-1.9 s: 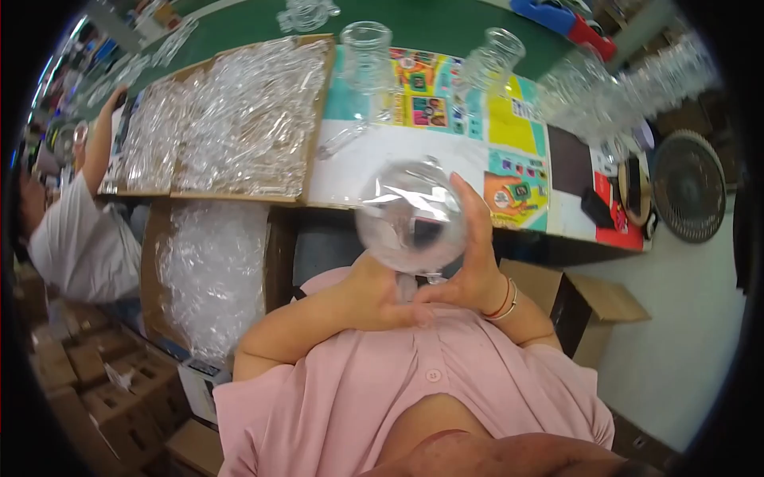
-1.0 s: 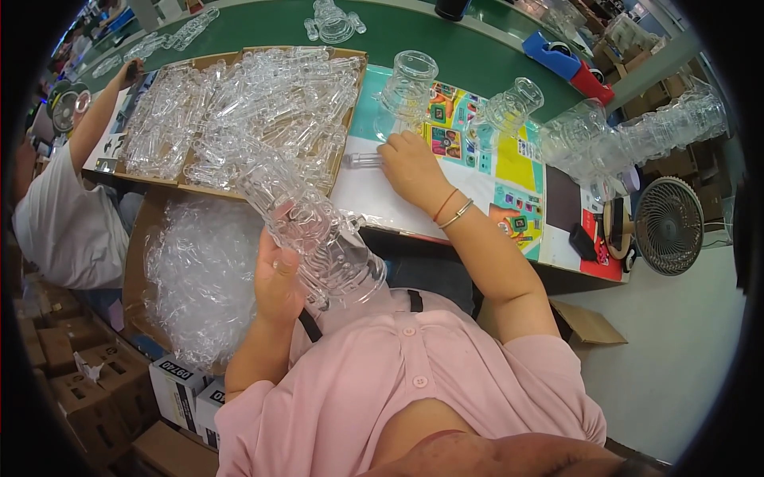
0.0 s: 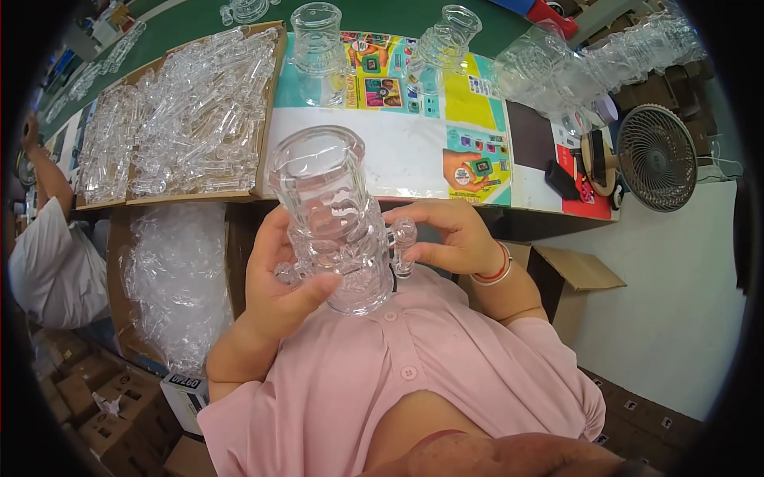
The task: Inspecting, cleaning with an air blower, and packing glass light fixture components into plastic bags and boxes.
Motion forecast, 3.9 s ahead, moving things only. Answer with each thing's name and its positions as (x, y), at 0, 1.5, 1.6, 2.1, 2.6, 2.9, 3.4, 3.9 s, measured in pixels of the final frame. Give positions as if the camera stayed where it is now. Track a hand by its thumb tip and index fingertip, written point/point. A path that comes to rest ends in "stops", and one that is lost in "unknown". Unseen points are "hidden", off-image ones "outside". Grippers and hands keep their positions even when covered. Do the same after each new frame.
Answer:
clear nutcracker-shaped body: (337, 223) (372, 226) (371, 226) (381, 224) (366, 218) (356, 223) (371, 226) (431, 326)
small clear arm piece: (402, 247) (425, 260) (424, 261) (424, 258) (419, 258) (417, 268) (428, 248) hidden
left hand: (334, 273)/(306, 197) (273, 207)/(355, 186) (273, 203)/(356, 184) unknown
right hand: (409, 263)/(391, 221) (404, 163)/(353, 178) (405, 162)/(353, 176) (415, 158)/(373, 170) (410, 154)/(360, 168) (417, 151)/(352, 169) (437, 149)/(354, 183) (447, 270)/(386, 277)

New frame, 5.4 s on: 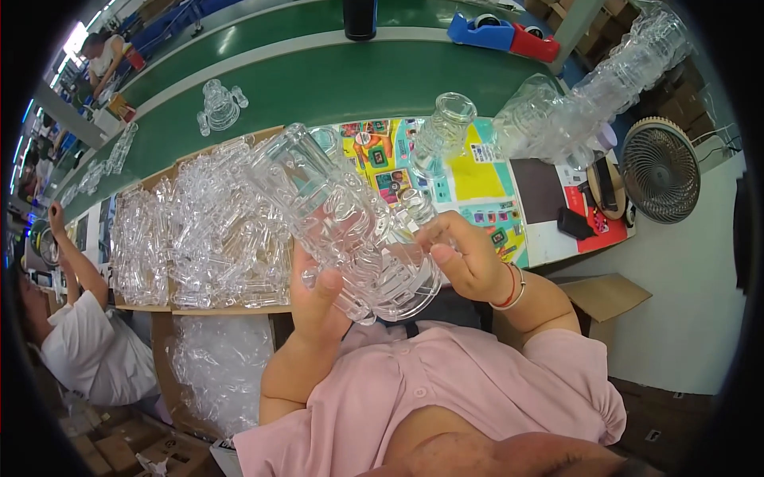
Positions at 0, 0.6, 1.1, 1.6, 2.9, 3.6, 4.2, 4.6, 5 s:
clear nutcracker-shaped body: (340, 227) (346, 241) (466, 387) (476, 406) (513, 178) (423, 71) stops
small clear arm piece: (418, 221) (429, 240) hidden hidden hidden (445, 75) (479, 93) stops
left hand: (330, 277)/(331, 206) (367, 326)/(334, 238) (433, 423)/(468, 366) (455, 441)/(473, 388) (387, 305)/(375, 242) (395, 277)/(393, 257) (395, 272)/(394, 255) (395, 267)/(393, 251) (391, 274)/(391, 260)
right hand: (437, 248)/(422, 240) (463, 279)/(439, 264) (502, 381)/(440, 366) (495, 380)/(447, 381) (563, 220)/(552, 196) (447, 61)/(442, 73) (360, 376)/(321, 333) (499, 424)/outside (535, 315)/(534, 294)

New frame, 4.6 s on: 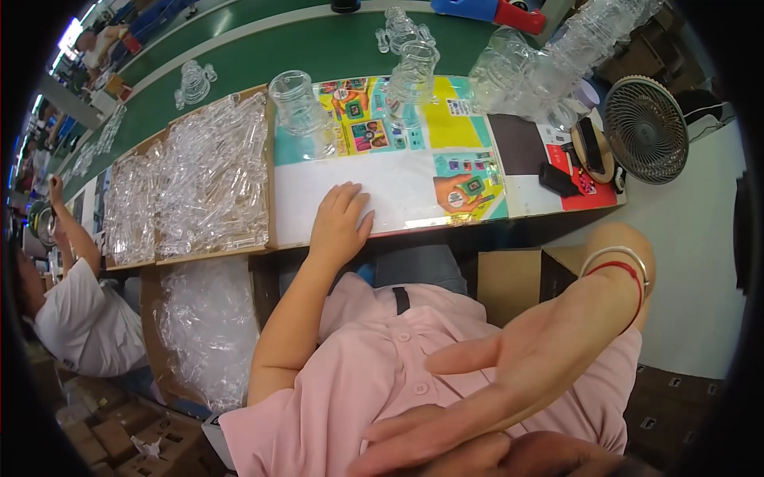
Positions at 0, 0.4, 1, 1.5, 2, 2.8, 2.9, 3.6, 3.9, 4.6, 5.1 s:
black squeeze bottle with nozzle: (557, 180) (557, 180) (547, 176) (554, 181) (534, 180) (494, 176) (489, 169) (487, 185) (509, 187) (504, 194) (484, 259)
small clear arm piece: hidden hidden hidden hidden hidden (316, 209) (351, 212) (385, 227) (382, 226) (378, 219) (384, 230)
left hand: (369, 214)/(367, 197) (365, 221)/(364, 206) (359, 224)/(359, 207) (212, 236)/(204, 226) (148, 244)/(144, 239) (297, 226)/(289, 200) (333, 228)/(324, 199) (374, 258)/(359, 229) (372, 259)/(354, 229) (371, 257)/(351, 228) (375, 272)/(355, 242)
right hand: (457, 342)/(378, 439) (511, 253)/(507, 229) (546, 186)/(553, 167) (549, 174)/(552, 164) (544, 157)/(536, 166) (520, 161)/(502, 156) (521, 153)/(500, 153) (531, 184)/(493, 164) (575, 211)/(527, 165) (547, 182)/(507, 144) (508, 280)/(517, 200)

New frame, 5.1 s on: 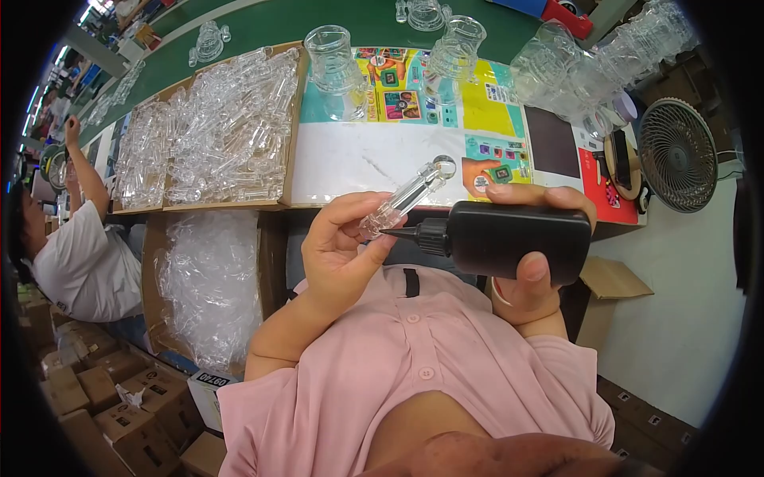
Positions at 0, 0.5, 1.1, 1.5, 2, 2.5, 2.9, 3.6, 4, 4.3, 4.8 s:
black squeeze bottle with nozzle: (513, 241) (504, 240) (506, 231) (499, 272) (496, 291) (486, 291) (494, 287) (469, 165) (471, 170) (475, 167) (484, 171)
small clear arm piece: (408, 196) (409, 197) (408, 202) (394, 210) (387, 232) (380, 231) (379, 233) (365, 184) (333, 135) (328, 148) (328, 148)
left hand: (391, 239)/(376, 203) (392, 244)/(377, 204) (391, 244)/(381, 210) (388, 242)/(382, 210) (386, 248)/(378, 205) (388, 254)/(377, 207) (382, 251)/(369, 208) (361, 173)/(343, 149) (346, 140)/(332, 123) (270, 152)/(260, 130) (274, 157)/(260, 136)
right hand: (537, 267)/(555, 185) (531, 278)/(541, 185) (526, 244)/(541, 177) (490, 301)/(539, 242) (482, 338)/(538, 280) (474, 330)/(530, 296) (476, 334)/(534, 282) (494, 148)/(471, 138) (493, 156)/(472, 149) (494, 153)/(472, 146) (505, 153)/(482, 143)

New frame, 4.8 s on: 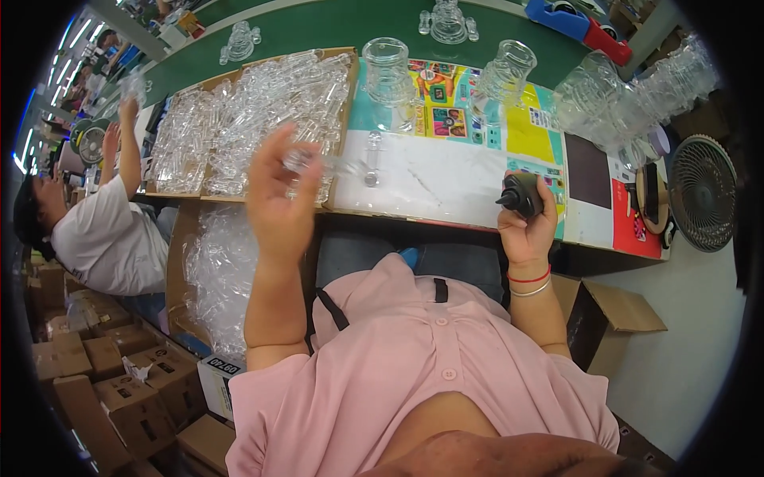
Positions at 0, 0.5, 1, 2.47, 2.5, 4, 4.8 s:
black squeeze bottle with nozzle: (522, 194) (548, 239) (542, 276) (525, 316) (527, 316) (536, 210) (603, 176)
small clear arm piece: (325, 163) (446, 223) (444, 219) (435, 235) (434, 237) (439, 240) (460, 242)
left hand: (324, 165)/(312, 143) (430, 253)/(418, 218) (424, 257)/(408, 231) (423, 255)/(426, 233) (423, 257)/(425, 233) (427, 258)/(419, 225) (452, 253)/(447, 221)
right hand: (543, 179)/(523, 167) (584, 239)/(569, 187) (541, 303)/(578, 235) (505, 351)/(563, 320) (505, 350)/(563, 320) (567, 201)/(541, 182) (605, 186)/(594, 170)

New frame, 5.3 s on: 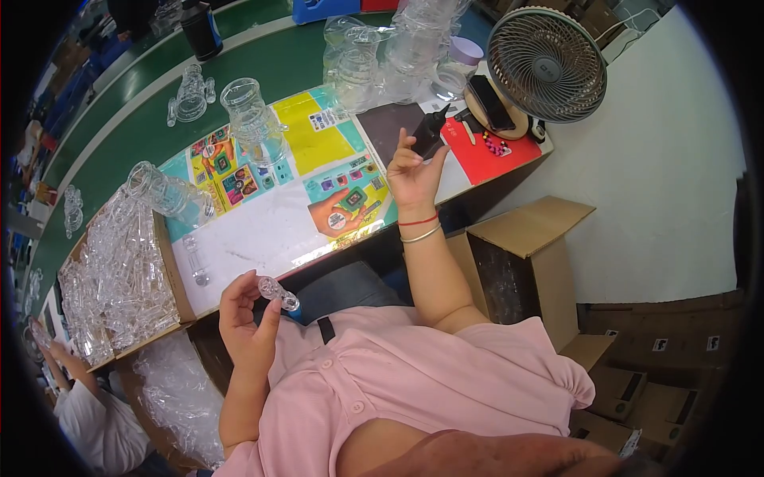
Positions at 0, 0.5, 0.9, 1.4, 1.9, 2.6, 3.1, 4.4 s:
small clear arm piece: (278, 293) (302, 294) (323, 254) (311, 287) (305, 307) (298, 315) (292, 321) hidden
clear nutcracker-shaped body: (170, 196) (170, 196) (173, 194) (231, 292) (244, 298) (360, 390) (244, 294) (272, 341)
left hand: (278, 301)/(253, 275) (290, 282)/(285, 254) (189, 218)/(161, 191) (270, 346)/(203, 275) (280, 347)/(207, 290) (344, 408)/(320, 366) (233, 343)/(241, 278) (292, 398)/(261, 330)
right hand: (451, 143)/(403, 131) (312, 283)/(284, 251) (334, 219)/(316, 211) (325, 272)/(303, 242) (314, 314)/(301, 280) (370, 374)/(298, 363) (248, 219)/(226, 253) (278, 322)/(238, 311)

